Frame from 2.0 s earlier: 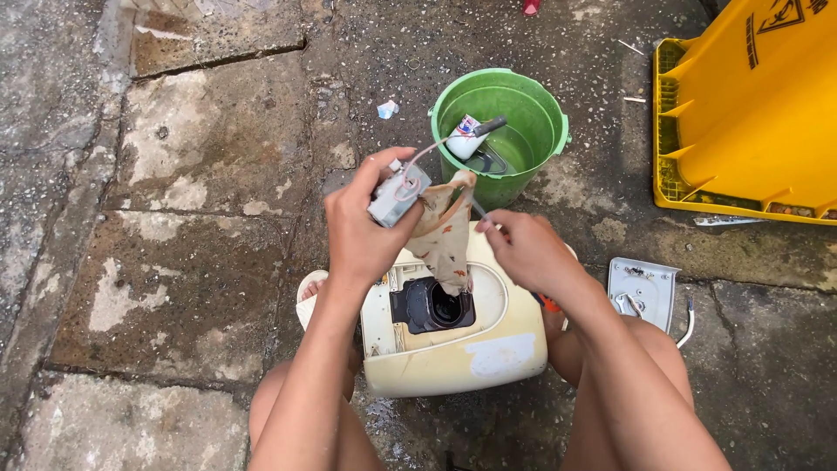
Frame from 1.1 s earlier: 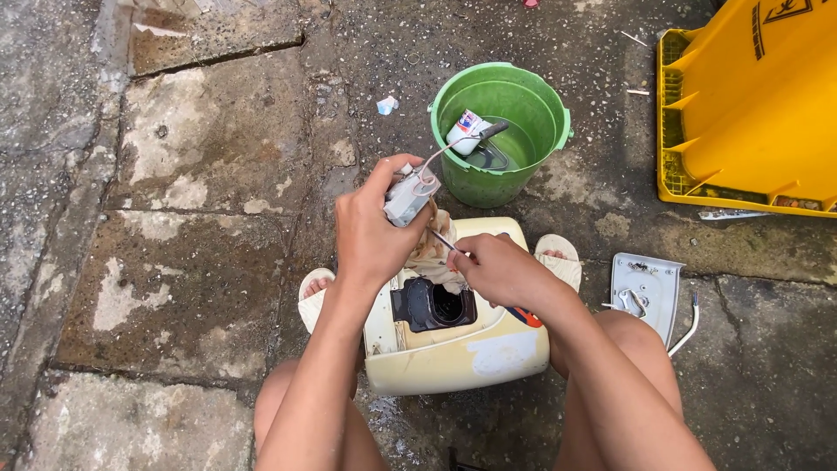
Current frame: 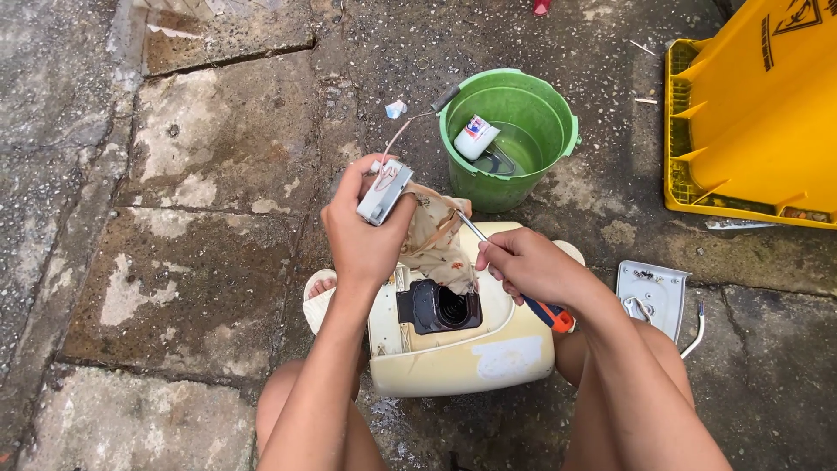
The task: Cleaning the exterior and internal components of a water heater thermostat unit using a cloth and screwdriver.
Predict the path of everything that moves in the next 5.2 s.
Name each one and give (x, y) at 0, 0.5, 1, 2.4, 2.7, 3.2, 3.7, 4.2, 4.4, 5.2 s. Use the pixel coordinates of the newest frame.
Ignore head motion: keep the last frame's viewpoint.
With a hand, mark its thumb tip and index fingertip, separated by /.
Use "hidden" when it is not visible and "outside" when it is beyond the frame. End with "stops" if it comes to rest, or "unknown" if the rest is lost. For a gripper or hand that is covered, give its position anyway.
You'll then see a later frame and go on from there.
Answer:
gray metal thermostat with copper probe: (385, 192) (401, 188) (411, 223) (401, 187) (400, 186) (409, 215) (406, 208) (409, 206) (404, 215) (388, 205)
stained beige cloth: (435, 238) (437, 240) (463, 209) (419, 248) (422, 249) (432, 262) (433, 262) (431, 261) (425, 260) (428, 248)
screwdriver with blue and orange handle: (530, 296) (515, 300) (492, 262) (480, 251) (499, 301) (503, 257) (511, 284) (517, 298) (498, 315) (510, 257)
left hand: (401, 200)/(391, 161) (417, 196)/(406, 160) (436, 238)/(431, 196) (379, 167)/(411, 182) (398, 170)/(412, 175) (398, 174)/(434, 207) (415, 191)/(420, 199) (402, 189)/(415, 200) (378, 183)/(409, 189) (339, 170)/(406, 171)
right hand: (484, 249)/(484, 279) (469, 258)/(469, 284) (480, 193)/(467, 221) (453, 229)/(456, 266) (454, 234)/(451, 274) (471, 247)/(484, 281) (463, 249)/(470, 286) (461, 250)/(465, 286) (451, 247)/(448, 285) (474, 231)/(476, 268)

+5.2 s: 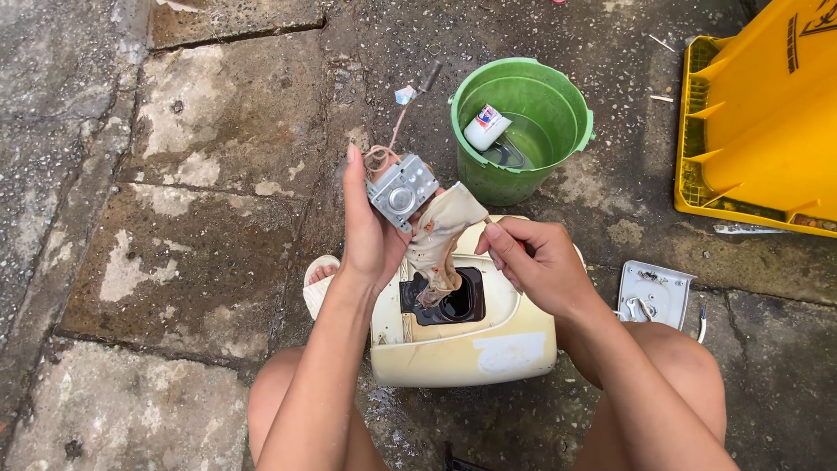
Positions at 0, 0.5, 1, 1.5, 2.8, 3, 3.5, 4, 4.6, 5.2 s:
gray metal thermostat with copper probe: (402, 191) (399, 183) (371, 163) (353, 162) (414, 198) (404, 190) (407, 194) (423, 195) (435, 187) (417, 203)
stained beige cloth: (441, 237) (427, 235) (426, 222) (427, 230) (444, 253) (455, 233) (434, 214) (446, 211) (454, 203) (448, 223)
screwdriver with blue and orange handle: (527, 250) (523, 252) (534, 249) (531, 229) (476, 282) stops
left hand: (354, 152)/(421, 157) (355, 157)/(423, 168) (300, 146)/(385, 132) (282, 149)/(364, 131) (350, 174)/(435, 164) (350, 166)/(427, 162) (370, 164)/(419, 158) (399, 175)/(437, 167) (410, 164)/(443, 163) (386, 151)/(426, 171)
right hand: (489, 221)/(489, 260) (495, 238)/(493, 246) (490, 260)/(492, 252) (492, 221)/(492, 217) (453, 234)/(445, 228) (481, 201)/(462, 192) (442, 199)/(424, 194) (470, 192)/(451, 190) (471, 199)/(451, 190) (471, 197)/(456, 205)

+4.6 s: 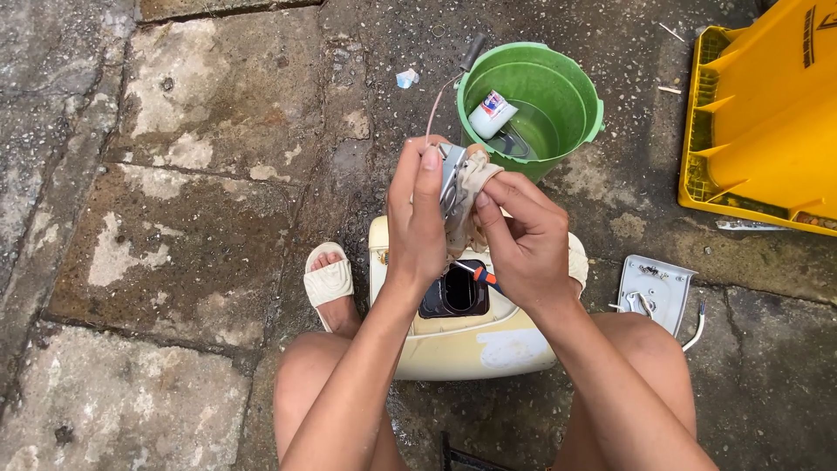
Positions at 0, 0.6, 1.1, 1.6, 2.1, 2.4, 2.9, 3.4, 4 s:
gray metal thermostat with copper probe: (450, 179) (428, 195) (438, 195) (446, 188) (444, 193) (441, 195) (436, 197) (428, 198) (440, 197)
stained beige cloth: (468, 196) (462, 217) (458, 224) (465, 219) (458, 226) (447, 253) (453, 224) (457, 220) (468, 207)
left hand: (426, 153)/(457, 153) (399, 138)/(437, 161) (419, 152)/(465, 184) (444, 175)/(463, 175) (440, 175)/(453, 189) (443, 179)/(443, 233) (426, 180)/(442, 190) (397, 154)/(463, 163) (404, 158)/(454, 163)
right hand: (487, 192)/(466, 183) (487, 191)/(472, 198) (470, 194)/(470, 179) (466, 200)/(470, 189) (458, 204)/(468, 195) (463, 217)/(458, 220) (453, 202)/(459, 199) (466, 187)/(471, 172) (462, 185)/(472, 168)

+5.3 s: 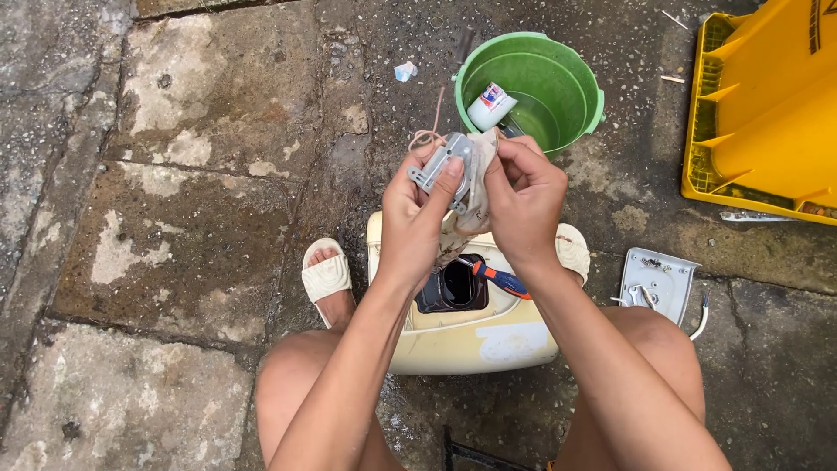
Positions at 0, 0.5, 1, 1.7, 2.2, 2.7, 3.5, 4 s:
gray metal thermostat with copper probe: (445, 166) (444, 166) (447, 166) (443, 165) (434, 166) (452, 187) (450, 175) (458, 179)
stained beige cloth: (476, 187) (473, 194) (477, 194) (477, 185) (464, 187) (508, 171) (491, 193) (505, 179)
left hand: (449, 160)/(448, 139) (455, 162)/(452, 138) (457, 163)/(455, 139) (450, 162)/(448, 138) (444, 161)/(443, 141) (433, 173)/(447, 161) (448, 162)/(456, 150) (480, 187)/(459, 150)
right hand: (483, 149)/(475, 143) (477, 149)/(476, 153) (482, 149)/(482, 158) (471, 148)/(474, 151) (462, 151)/(467, 153) (516, 124)/(498, 122) (479, 169)/(474, 150) (510, 150)/(510, 134)

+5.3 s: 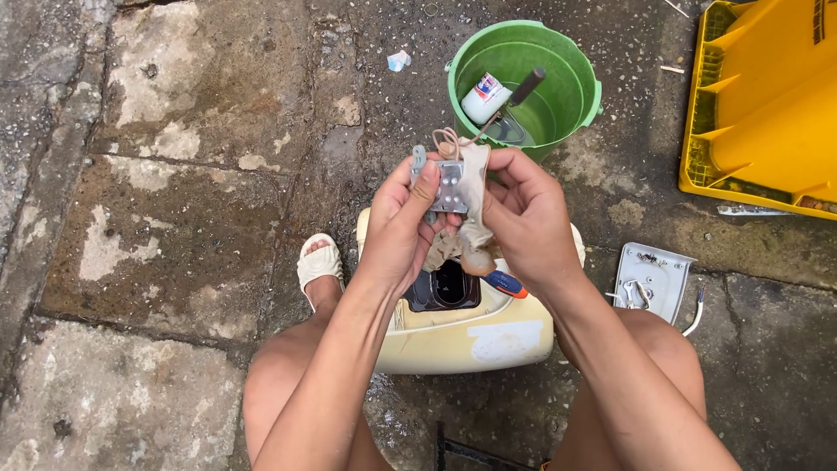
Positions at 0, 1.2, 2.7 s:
gray metal thermostat with copper probe: (446, 186) (461, 170) (431, 168)
stained beige cloth: (472, 209) (496, 179) (488, 195)
left hand: (437, 171)/(453, 164) (453, 169)/(443, 166) (424, 169)/(418, 169)
right hand: (468, 181)/(469, 171) (514, 124)/(490, 121) (516, 137)/(501, 135)

